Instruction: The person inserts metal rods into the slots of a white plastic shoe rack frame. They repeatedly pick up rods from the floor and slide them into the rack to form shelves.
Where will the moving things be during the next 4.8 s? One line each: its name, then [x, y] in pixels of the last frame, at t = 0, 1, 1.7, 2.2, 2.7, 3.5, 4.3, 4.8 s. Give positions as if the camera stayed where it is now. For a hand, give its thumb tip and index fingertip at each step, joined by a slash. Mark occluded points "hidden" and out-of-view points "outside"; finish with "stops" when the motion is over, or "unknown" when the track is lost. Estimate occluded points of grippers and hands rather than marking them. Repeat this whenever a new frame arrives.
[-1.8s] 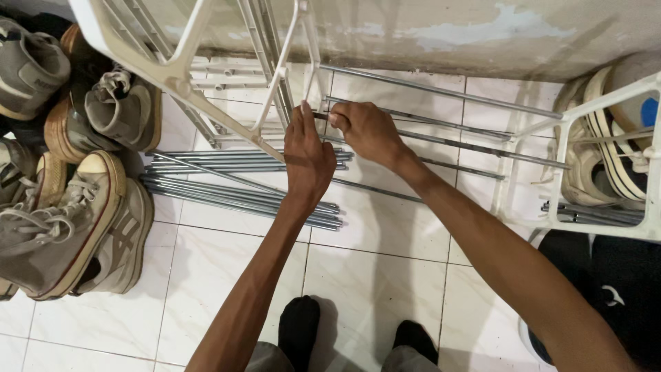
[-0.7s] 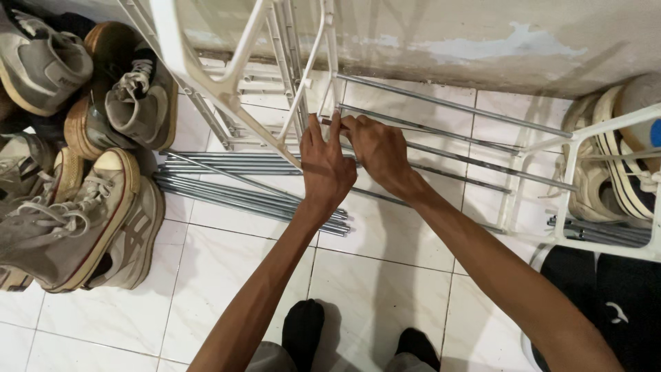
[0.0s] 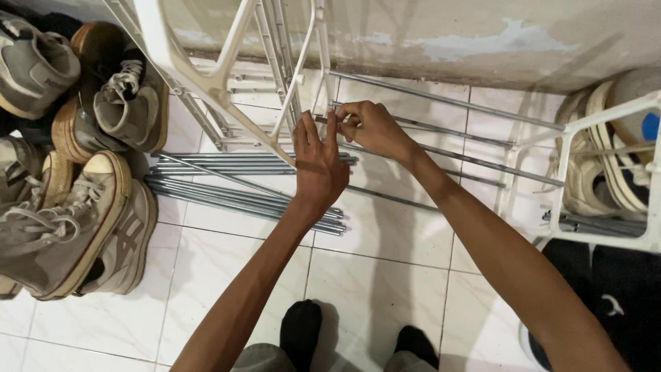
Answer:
white plastic rack side frame: [263, 62] [256, 58] [250, 53] [303, 81] stops
white plastic rack side frame: [609, 178] [609, 178] [609, 178] [609, 178] outside outside [659, 153] [649, 154]
left hand: [338, 163]/[327, 112] [339, 164]/[327, 112] [342, 156]/[329, 109] [447, 148]/[451, 145] [537, 181]/[553, 173] [530, 174]/[545, 170] [539, 173]/[542, 168] [540, 175]/[534, 169]
right hand: [338, 127]/[339, 124] [343, 130]/[351, 126] [363, 114]/[373, 118] [490, 139]/[494, 153] [531, 213]/[562, 185] [534, 214]/[564, 187] [527, 210]/[564, 186] [562, 244]/[568, 251]

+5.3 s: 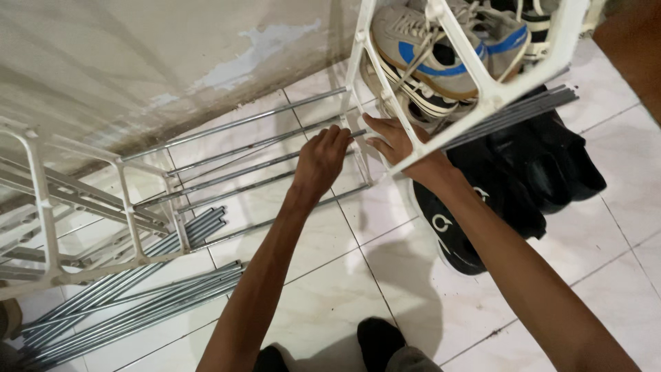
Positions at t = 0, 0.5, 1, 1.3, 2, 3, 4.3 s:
left hand: [350, 142]/[344, 141] [351, 144]/[347, 140] [351, 145]/[346, 132] [348, 142]/[342, 140] [350, 141]/[340, 144] [326, 152]/[321, 137] [300, 161]/[296, 160]
right hand: [369, 143]/[366, 116] [372, 140]/[365, 118] [381, 208]/[384, 209] [352, 162]/[368, 123] [366, 162]/[378, 127] [343, 153]/[344, 129] [309, 150]/[317, 155]

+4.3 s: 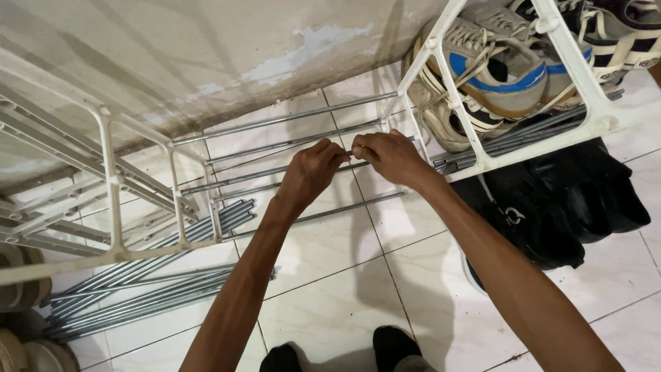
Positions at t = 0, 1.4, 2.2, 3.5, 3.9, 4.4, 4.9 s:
silver metal rod: [294, 166] [297, 160] [284, 138] stops
silver metal rod: hidden hidden hidden [550, 145] [534, 147] [434, 177] [324, 182]
left hand: [345, 159]/[341, 157] [367, 160]/[362, 159] [440, 158]/[437, 151] [465, 177]/[460, 175] [442, 180]/[438, 178] [329, 170]/[325, 161] [209, 217]/[198, 197]
right hand: [354, 150]/[360, 156] [389, 181]/[400, 185] [491, 186]/[498, 184] [479, 178]/[476, 168] [471, 177]/[471, 162] [367, 177]/[359, 164] [236, 203]/[238, 194]

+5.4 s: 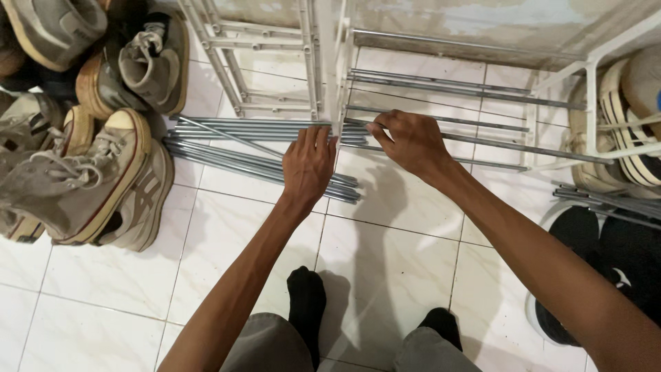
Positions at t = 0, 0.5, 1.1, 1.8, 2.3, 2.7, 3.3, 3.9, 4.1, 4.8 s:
silver metal rod: [480, 142] [461, 151] [467, 141] [463, 146] [462, 149] [465, 142] [462, 142] [470, 144] [475, 145] [461, 150]
white plastic rack side frame: [333, 52] [327, 54] [323, 61] [325, 55] [326, 57] [320, 60] [321, 50] [349, 37] stops
white plastic rack side frame: [615, 103] [615, 103] [615, 103] [615, 103] [615, 103] [615, 103] [615, 103] [615, 103] [615, 103] [607, 116]
left hand: [335, 138]/[328, 132] [333, 128]/[326, 120] [332, 126]/[325, 124] [332, 127]/[326, 126] [333, 130]/[329, 130] [332, 130]/[328, 129] [338, 133]/[326, 148] [435, 143]/[427, 140] [465, 143]/[461, 142] [561, 166]/[572, 158]
right hand: [369, 127]/[378, 126] [360, 131]/[367, 128] [354, 129]/[362, 128] [355, 137]/[357, 125] [352, 134]/[356, 129] [350, 134]/[356, 137] [353, 114]/[366, 122] [444, 112]/[457, 121] [491, 123]/[499, 130] [570, 183]/[613, 169]

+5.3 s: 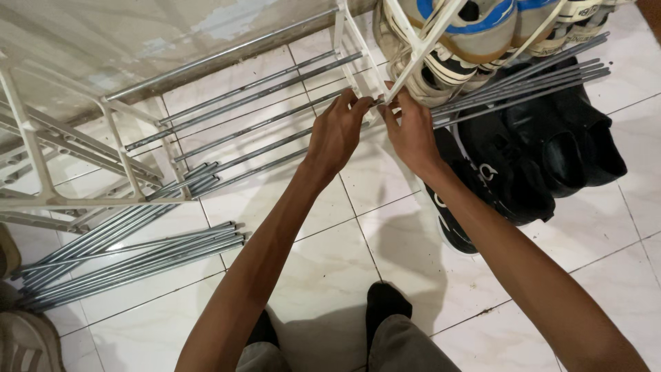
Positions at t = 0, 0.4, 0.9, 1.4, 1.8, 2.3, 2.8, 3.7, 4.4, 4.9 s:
white plastic rack side frame: [28, 129] [28, 129] [28, 129] [28, 129] [28, 129] [28, 129] [28, 129] [28, 129] [28, 129] [8, 136]
white plastic rack side frame: [398, 36] [397, 38] [399, 35] [398, 37] [398, 34] [397, 35] [394, 38] [393, 34] [393, 12] outside
left hand: [358, 115]/[368, 101] [366, 111]/[366, 102] [367, 110]/[365, 106] [366, 111]/[366, 104] [365, 108]/[363, 104] [364, 109]/[362, 102] [366, 108]/[363, 104] [363, 105]/[364, 105] [258, 97]/[251, 81] [157, 121]/[102, 118]
right hand: [380, 107]/[387, 82] [379, 105]/[382, 87] [382, 107]/[384, 88] [383, 104]/[384, 85] [385, 106]/[382, 96] [383, 104]/[382, 97] [383, 107]/[382, 102] [368, 121]/[381, 100] [324, 95]/[337, 64] [318, 82]/[356, 39]

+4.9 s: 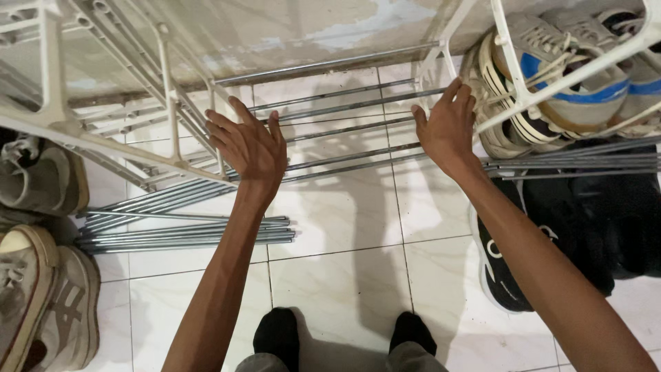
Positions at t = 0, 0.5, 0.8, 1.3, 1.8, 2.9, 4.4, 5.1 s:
silver metal rod: hidden hidden hidden hidden hidden [598, 168] [427, 144] [321, 90]
white plastic rack side frame: [171, 98] [171, 100] [168, 102] [171, 104] [192, 114] [192, 114] [192, 114] [167, 38]
white plastic rack side frame: [504, 46] [503, 46] [501, 48] [502, 47] [518, 65] stops
left hand: [271, 112]/[228, 100] [265, 116]/[233, 116] [264, 117]/[234, 114] [267, 116]/[239, 112] [345, 136]/[330, 112] [485, 187]/[491, 173] [311, 97]/[316, 89] [163, 53]/[160, 17]
right hand: [414, 110]/[459, 80] [417, 105]/[456, 81] [416, 108]/[454, 82] [416, 114]/[456, 79] [420, 122]/[429, 97] [519, 188]/[518, 174] [354, 119]/[362, 108] [224, 72]/[242, 72]

